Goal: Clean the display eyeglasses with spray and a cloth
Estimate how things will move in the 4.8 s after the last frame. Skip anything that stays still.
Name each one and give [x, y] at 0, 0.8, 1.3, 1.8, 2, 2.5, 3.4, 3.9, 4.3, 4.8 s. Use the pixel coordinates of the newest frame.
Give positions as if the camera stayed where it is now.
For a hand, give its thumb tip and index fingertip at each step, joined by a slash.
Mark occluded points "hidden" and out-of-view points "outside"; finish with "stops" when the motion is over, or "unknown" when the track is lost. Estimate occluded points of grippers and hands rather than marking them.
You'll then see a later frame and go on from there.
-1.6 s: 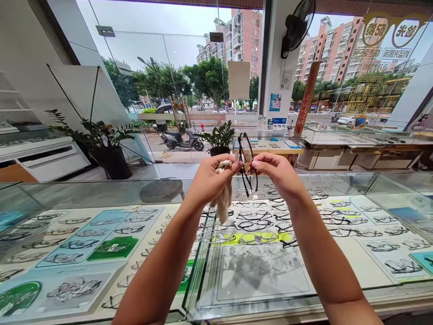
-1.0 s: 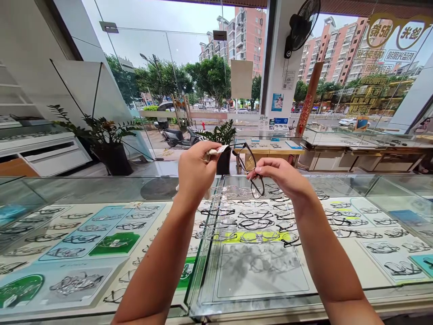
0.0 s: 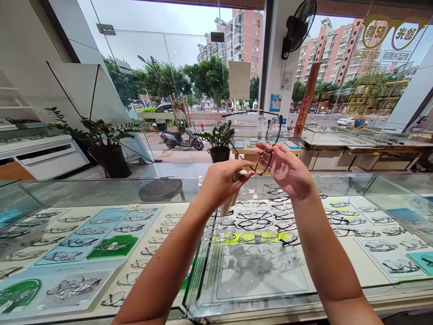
black-framed eyeglasses: [269, 146] [280, 138] [279, 138] [279, 140] [279, 140] [280, 141] [248, 164] [243, 169] [252, 161] [255, 160]
beige cleaning cloth: hidden [188, 188] [183, 189] [180, 201] [178, 204] [171, 203] stops
small white spray bottle: [200, 181] [200, 181] [200, 181] [200, 181] [200, 181] [201, 186] [212, 165] [225, 164] [237, 165] [211, 155]
left hand: [252, 173]/[254, 167] [209, 145]/[202, 162] [183, 161]/[187, 171] [190, 185]/[184, 187] [188, 183]/[180, 180] [210, 185]/[203, 185] [201, 135]/[218, 174] [228, 148]/[225, 176] [242, 157]/[229, 182] [218, 157]/[216, 162]
right hand: [271, 147]/[271, 152] [285, 139]/[278, 144] [284, 140]/[280, 144] [284, 139]/[279, 145] [284, 140]/[280, 145] [286, 140]/[282, 144] [246, 161]/[247, 165] [238, 166]/[240, 170] [249, 156]/[250, 160] [252, 154]/[253, 158]

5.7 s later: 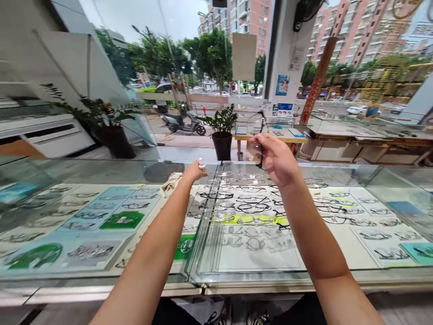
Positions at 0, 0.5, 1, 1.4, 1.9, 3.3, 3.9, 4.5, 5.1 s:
black-framed eyeglasses: [258, 139] [254, 140] [256, 139] [259, 137] [252, 143] [260, 133] [258, 133] [254, 133] [243, 130]
beige cleaning cloth: [170, 184] [172, 183] [165, 183] [166, 164] [233, 199] [240, 176] [239, 186] [246, 169] [239, 163]
left hand: [210, 175]/[203, 169] [190, 185]/[184, 184] [178, 168]/[173, 173] [178, 131]/[172, 136] [233, 139]/[223, 152] [253, 147]/[241, 144] [252, 148]/[242, 157] [259, 162]/[253, 161] [250, 140]/[243, 157]
right hand: [254, 135]/[256, 138] [254, 136]/[257, 139] [256, 135]/[257, 138] [261, 132]/[259, 135] [254, 138]/[251, 141] [251, 134]/[254, 140] [252, 135]/[254, 141] [253, 135]/[254, 141] [247, 140]/[246, 142]

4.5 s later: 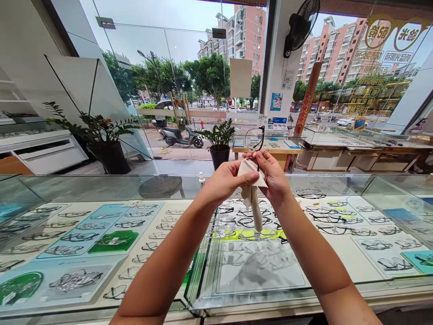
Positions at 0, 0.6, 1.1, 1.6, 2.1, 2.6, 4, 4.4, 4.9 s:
black-framed eyeglasses: [256, 151] [247, 149] [242, 146] [254, 149] [258, 150] [254, 154] [248, 176] [251, 172] [256, 170]
beige cleaning cloth: [252, 185] [245, 180] [236, 181] [245, 184] [256, 183] [248, 184] [243, 183] [248, 185] [250, 181]
left hand: [263, 177]/[256, 176] [254, 157]/[246, 172] [247, 153]/[243, 165] [257, 162]/[255, 159] [264, 175]/[259, 170] [251, 157]/[246, 173] [240, 151]/[238, 168] [251, 166]/[242, 165] [254, 168]/[246, 163]
right hand: [256, 153]/[256, 158] [251, 158]/[249, 159] [250, 161]/[254, 175] [254, 155]/[246, 160] [257, 151]/[250, 156] [253, 154]/[246, 156] [244, 173]/[243, 184] [248, 170]/[248, 181] [255, 168]/[253, 180]

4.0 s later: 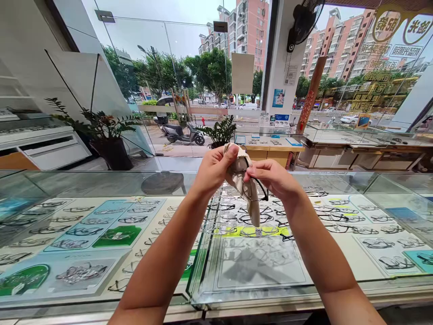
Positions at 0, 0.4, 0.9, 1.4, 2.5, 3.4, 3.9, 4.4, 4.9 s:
black-framed eyeglasses: [250, 173] [254, 169] [259, 167] [250, 168] [258, 158] [257, 164] [250, 153] [241, 143] [239, 139]
beige cleaning cloth: [245, 181] [250, 182] [252, 179] [241, 173] hidden [167, 201] stops
left hand: [242, 147]/[240, 165] [253, 162]/[243, 162] [257, 166]/[248, 160] [232, 138]/[232, 154] unknown
right hand: [246, 170]/[245, 181] [250, 167]/[250, 179] [257, 165]/[255, 178] [251, 167]/[248, 177] [259, 155]/[259, 166] [259, 160]/[261, 175] [291, 139]/[286, 149] [286, 143]/[283, 146] [295, 142]/[291, 153]

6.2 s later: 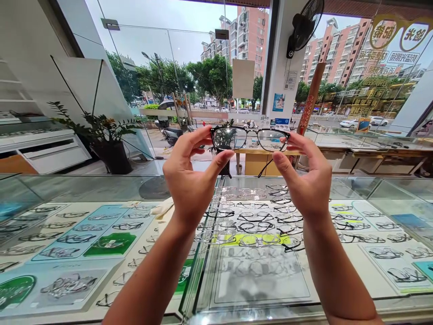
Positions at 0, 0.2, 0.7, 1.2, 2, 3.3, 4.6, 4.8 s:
right hand: [274, 155]/[284, 134] [272, 155]/[279, 135] [272, 157]/[275, 141] [271, 158]/[273, 143] [269, 159]/[276, 140] [271, 158]/[278, 137] [272, 158]/[279, 134] [273, 157]/[279, 134]

